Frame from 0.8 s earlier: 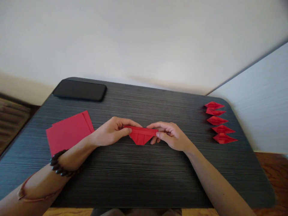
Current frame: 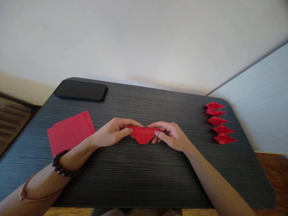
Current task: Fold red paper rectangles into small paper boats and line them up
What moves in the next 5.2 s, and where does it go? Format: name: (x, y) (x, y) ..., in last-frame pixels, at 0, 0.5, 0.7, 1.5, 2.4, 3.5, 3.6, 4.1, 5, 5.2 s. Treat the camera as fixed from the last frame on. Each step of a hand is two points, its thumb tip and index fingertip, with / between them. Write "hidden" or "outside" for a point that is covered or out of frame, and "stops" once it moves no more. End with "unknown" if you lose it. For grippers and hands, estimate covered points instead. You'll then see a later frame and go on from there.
partly folded red paper boat: (144, 134) (144, 132) (144, 130) (144, 125) (143, 124) (144, 124) (144, 124) (145, 127) stops
left hand: (135, 129)/(143, 128) (138, 130)/(143, 129) (139, 130)/(143, 127) (135, 130)/(142, 127) (133, 129)/(137, 128) (136, 127)/(137, 125) (136, 126)/(137, 124) (134, 125)/(137, 124) (138, 131)/(142, 127) (136, 131)/(148, 133)
right hand: (154, 133)/(147, 128) (153, 132)/(148, 127) (153, 130)/(150, 126) (153, 131)/(148, 130) (152, 129)/(150, 129) (153, 125)/(147, 120) (154, 125)/(147, 119) stops

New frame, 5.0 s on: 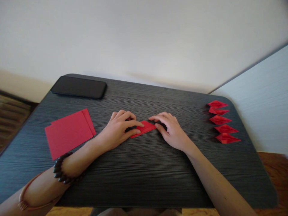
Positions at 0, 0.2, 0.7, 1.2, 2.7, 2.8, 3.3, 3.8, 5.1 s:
left hand: (140, 130)/(143, 126) (137, 130)/(149, 132) (133, 131)/(149, 132) (135, 133)/(147, 134) (133, 129)/(138, 130) (131, 129)/(137, 130) (126, 128)/(136, 131) (131, 129)/(136, 131) (139, 126)/(142, 126)
right hand: (157, 124)/(149, 120) (157, 124)/(149, 120) (157, 124)/(148, 119) (151, 126)/(151, 117) (146, 130)/(145, 120) (146, 130)/(145, 120) (146, 130)/(145, 120) (146, 130)/(145, 119) (148, 133)/(146, 129)

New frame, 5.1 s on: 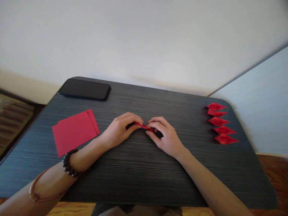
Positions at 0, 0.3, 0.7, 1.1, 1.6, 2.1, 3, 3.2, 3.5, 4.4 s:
partly folded red paper boat: (144, 127) (146, 128) (145, 128) (149, 128) (138, 128) (136, 130) (136, 131) (138, 131) (137, 130) (138, 128)
left hand: (140, 125)/(143, 125) (141, 129)/(146, 126) (138, 127)/(144, 127) (141, 129)/(145, 127) (143, 131)/(146, 128) (142, 131)/(148, 127) (142, 130)/(147, 129) (143, 130)/(146, 129) (143, 130)/(146, 130) (144, 132)/(144, 128)

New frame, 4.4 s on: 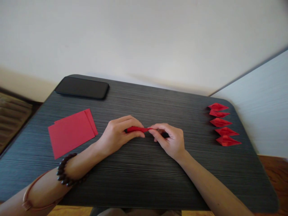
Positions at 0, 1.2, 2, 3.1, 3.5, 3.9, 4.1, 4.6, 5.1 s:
partly folded red paper boat: (137, 130) (145, 121) (142, 127) (141, 136) (140, 136) (136, 141) (133, 142) (134, 135) (133, 133)
left hand: (144, 134)/(143, 130) (141, 127)/(132, 128) (142, 135)/(143, 126) (147, 142)/(144, 138) (147, 139)/(147, 136) (146, 136)/(148, 138) (146, 134)/(148, 138) (143, 133)/(146, 134) (145, 133)/(145, 136)
right hand: (150, 132)/(150, 129) (159, 126)/(161, 125) (155, 128)/(155, 126) (151, 132)/(152, 130) (150, 134)/(151, 127) (149, 137)/(149, 134) (149, 139)/(149, 137) (151, 132)/(149, 137) (148, 135)/(149, 139)

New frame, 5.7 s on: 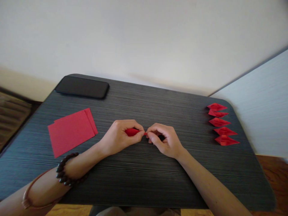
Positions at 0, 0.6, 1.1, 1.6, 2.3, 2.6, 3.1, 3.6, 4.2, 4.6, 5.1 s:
partly folded red paper boat: (132, 132) (145, 125) (148, 130) (148, 128) (148, 127) (149, 127) (152, 126) stops
left hand: (143, 132)/(144, 134) (143, 129)/(142, 127) (142, 130)/(138, 127) (140, 126)/(134, 126) (139, 126)/(139, 125) (138, 125)/(138, 125) (140, 126)/(139, 125) (140, 126)/(139, 124) (142, 126)/(141, 125) (141, 123)/(143, 129) (141, 127)/(140, 131)
right hand: (149, 135)/(147, 138) (158, 127)/(157, 128) (149, 134)/(150, 130) (151, 134)/(151, 132) (152, 132)/(151, 131) (152, 131)/(151, 129) (152, 129)/(152, 127) (154, 128)/(155, 126) (154, 128)/(155, 125) (154, 129)/(155, 126) (152, 130)/(153, 126)

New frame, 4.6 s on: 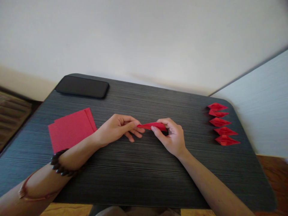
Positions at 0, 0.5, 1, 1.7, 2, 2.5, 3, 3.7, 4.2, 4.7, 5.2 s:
partly folded red paper boat: (154, 126) (154, 126) (146, 115) (147, 117) (147, 117) (147, 121) (147, 122) (147, 126) (148, 126) (149, 128) (146, 128)
left hand: (141, 123)/(143, 129) (141, 126)/(140, 130) (135, 117)/(133, 122) (137, 120)/(136, 126) (139, 121)/(137, 128) (141, 128)/(136, 136) (140, 128)/(139, 135) (145, 129)/(139, 142) (144, 134)/(144, 119) (145, 137)/(145, 121) (138, 131)/(143, 121)
right hand: (153, 128)/(154, 125) (152, 129)/(153, 126) (156, 122)/(156, 118) (158, 122)/(155, 124) (158, 121)/(155, 124) (158, 122)/(155, 126) (155, 123)/(154, 131) (151, 133)/(148, 128) (150, 133)/(151, 130) (149, 135)/(149, 131) (150, 131)/(151, 131)

